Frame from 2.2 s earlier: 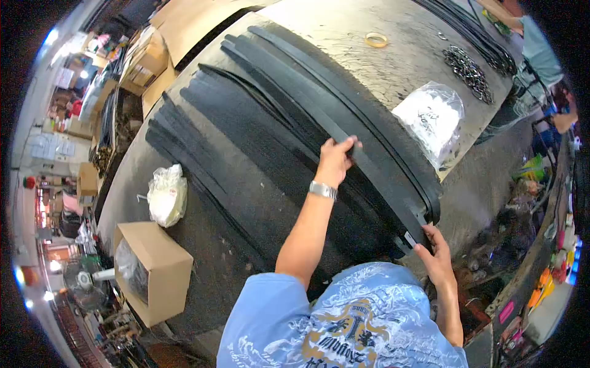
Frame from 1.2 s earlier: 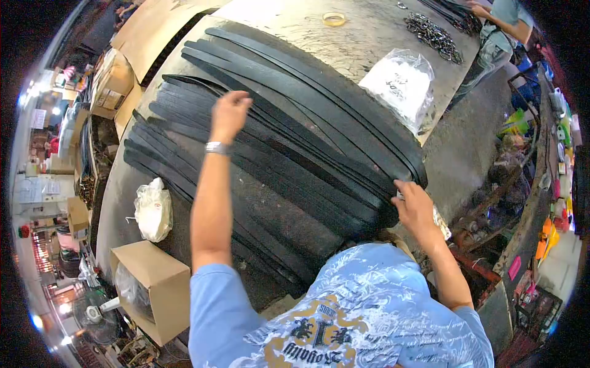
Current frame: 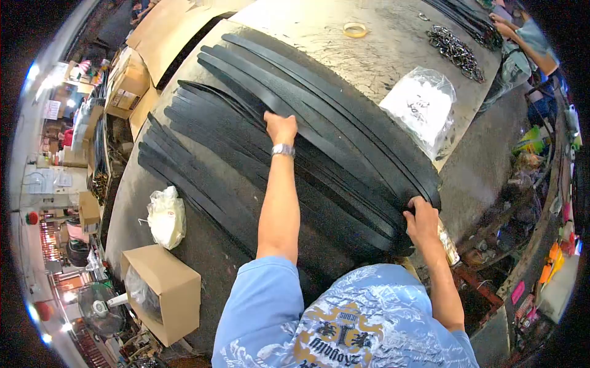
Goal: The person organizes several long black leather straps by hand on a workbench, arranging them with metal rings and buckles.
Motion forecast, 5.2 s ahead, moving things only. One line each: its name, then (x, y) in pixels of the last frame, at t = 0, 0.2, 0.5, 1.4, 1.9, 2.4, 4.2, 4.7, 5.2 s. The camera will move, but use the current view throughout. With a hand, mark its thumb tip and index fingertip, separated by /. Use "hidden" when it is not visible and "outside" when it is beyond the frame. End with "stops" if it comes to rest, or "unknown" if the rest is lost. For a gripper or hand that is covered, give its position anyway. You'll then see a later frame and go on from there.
long black leather strap: (313, 136) (317, 134) (345, 146) (338, 140) (338, 140) (338, 140) hidden hidden hidden
long black leather strap: hidden hidden (304, 141) (324, 163) (326, 160) (321, 145) (317, 187) (287, 183) (287, 183)
left hand: (290, 116)/(271, 112) (290, 110)/(287, 111) (296, 99)/(293, 98) (322, 171)/(327, 158) (325, 171)/(329, 157) (334, 156)/(334, 147) (173, 103)/(184, 97) (230, 145)/(230, 140) (313, 216)/(319, 194)
right hand: (407, 214)/(411, 203) (412, 221)/(413, 209) (457, 282)/(459, 274) (434, 222)/(442, 197) (405, 235)/(412, 216) (410, 213)/(408, 207) (453, 289)/(453, 283) (385, 248)/(382, 231) (385, 253)/(383, 233)

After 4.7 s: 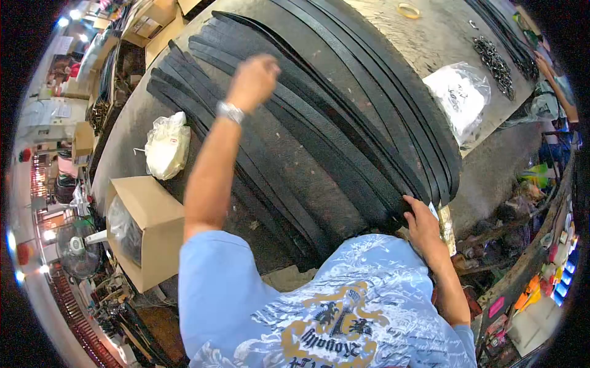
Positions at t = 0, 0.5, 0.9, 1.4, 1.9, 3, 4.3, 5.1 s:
bunch of black leather straps: (336, 103) (336, 103) (336, 103) (352, 107) (365, 97) (347, 95) (380, 81) (368, 78)
left hand: (275, 66)/(273, 63) (342, 165)/(354, 142) (345, 159)/(353, 142) (365, 148)/(365, 136) (398, 164)/(396, 157) (406, 179)/(398, 184) outside (382, 161)/(377, 136)
right hand: (407, 215)/(408, 196) (406, 221)/(411, 197) (411, 216)/(409, 201) (414, 196)/(423, 178) (434, 177)/(433, 170) (418, 189)/(430, 168) (442, 273)/(450, 259) (428, 165)/(441, 144)

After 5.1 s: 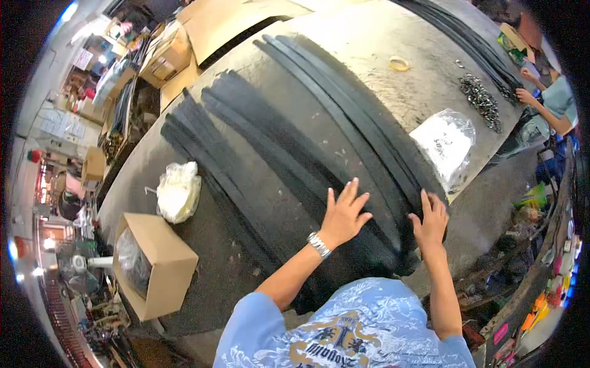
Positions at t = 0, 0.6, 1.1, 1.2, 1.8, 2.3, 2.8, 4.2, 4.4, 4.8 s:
long black leather strap: hidden (320, 163) (333, 158) (333, 161) (346, 172) (333, 171) (340, 177) (351, 221) (346, 223) (355, 136)
left hand: (369, 215)/(365, 194) (367, 220)/(363, 198) (348, 218)/(346, 199) (347, 219)/(346, 200) (361, 223)/(361, 197) (347, 226)/(325, 210) (342, 223)/(315, 209) (264, 149)/(272, 144) (253, 124)/(263, 122) (235, 25)/(218, 34)
right hand: (413, 215)/(424, 194) (376, 236)/(387, 220) (401, 204)/(401, 198) (400, 205)/(401, 200) (386, 245)/(388, 228) (397, 232)/(404, 216) (382, 251)/(388, 236) (438, 311)/(447, 297) (440, 326)/(446, 314) (411, 251)/(425, 228)

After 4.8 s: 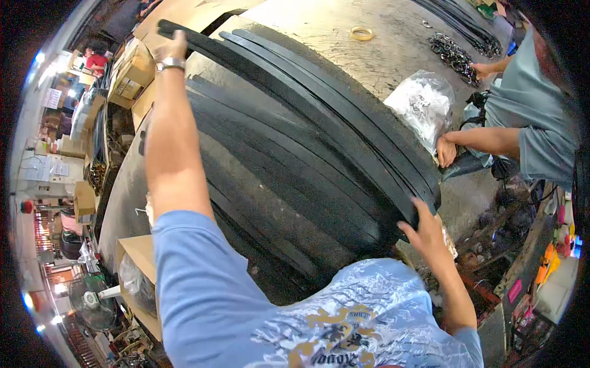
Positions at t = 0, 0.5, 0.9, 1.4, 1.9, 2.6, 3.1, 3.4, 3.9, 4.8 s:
long black leather strap: hidden (305, 138) (305, 138) (316, 158) (323, 170) (325, 167) (325, 167) (320, 165) (319, 168) (367, 107)
left hand: (183, 31)/(168, 44) (292, 147)/(288, 138) (331, 153)/(325, 139) (322, 173)/(315, 154) (318, 157)/(319, 145) (341, 138)/(331, 119) (355, 187)/(351, 179) (343, 194)/(340, 175) (329, 205)/(322, 189) (224, 6)/(233, 6)
right hand: (403, 224)/(414, 198) (395, 203)/(400, 179) (396, 198)/(399, 177) (381, 210)/(385, 191) (379, 195)/(383, 193) (377, 189)/(377, 187) (379, 184)/(379, 180) (372, 213)/(373, 194) (369, 214)/(374, 198) (454, 240)/(456, 228)

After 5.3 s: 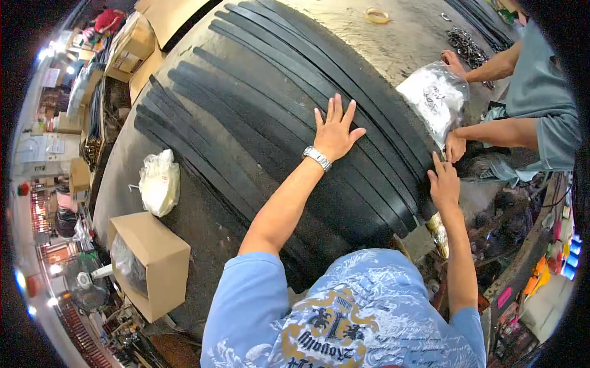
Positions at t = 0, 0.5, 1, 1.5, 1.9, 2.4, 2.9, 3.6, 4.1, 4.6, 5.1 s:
long black leather strap: hidden hidden (299, 147) (302, 148) (312, 138) (359, 166) (377, 86) (369, 98) (369, 98) hidden hidden
long black leather strap: hidden hidden hidden hidden hidden hidden hidden (285, 154) (293, 157) (317, 154) (361, 167)
left hand: (363, 132)/(350, 103) (348, 162)/(338, 135) (326, 165)/(310, 138) (363, 203)/(364, 207) (367, 185)/(372, 186) (274, 72)/(276, 70) outside unknown
right hand: (431, 173)/(436, 151) (388, 209)/(393, 189) (379, 216)/(381, 197) (379, 209)/(380, 197) (386, 208)/(391, 187) (443, 282)/(452, 270) (437, 192)/(445, 170) (366, 221)/(368, 203) (377, 197)/(379, 186) (388, 205)/(386, 193) (446, 270)/(450, 264)

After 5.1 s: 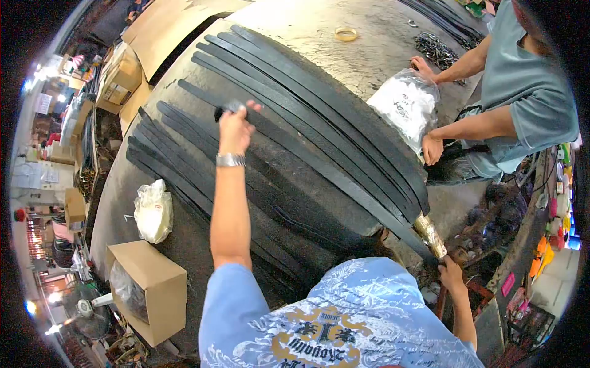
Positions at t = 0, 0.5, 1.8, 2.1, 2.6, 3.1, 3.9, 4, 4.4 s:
long black leather strap: (339, 179) (345, 123) (343, 118) stops
long black leather strap: hidden hidden (251, 187) (251, 187) (261, 178) (267, 179) (271, 183) (272, 183) (289, 193)
left hand: (243, 107)/(244, 102) (251, 68)/(232, 65) (312, 193)/(297, 170) (310, 214)/(293, 191) (292, 223)/(268, 211) (292, 221)/(271, 213) (310, 208)/(314, 205) (310, 206)/(312, 205) (269, 184)/(264, 186)
right hand: (440, 267)/(443, 261) (429, 211)/(428, 206) (388, 200)/(388, 184) (348, 240)/(349, 224) (360, 222)/(364, 211) (359, 227)/(361, 214) (369, 235)/(367, 225) (369, 237)/(367, 227) (399, 247)/(401, 239)

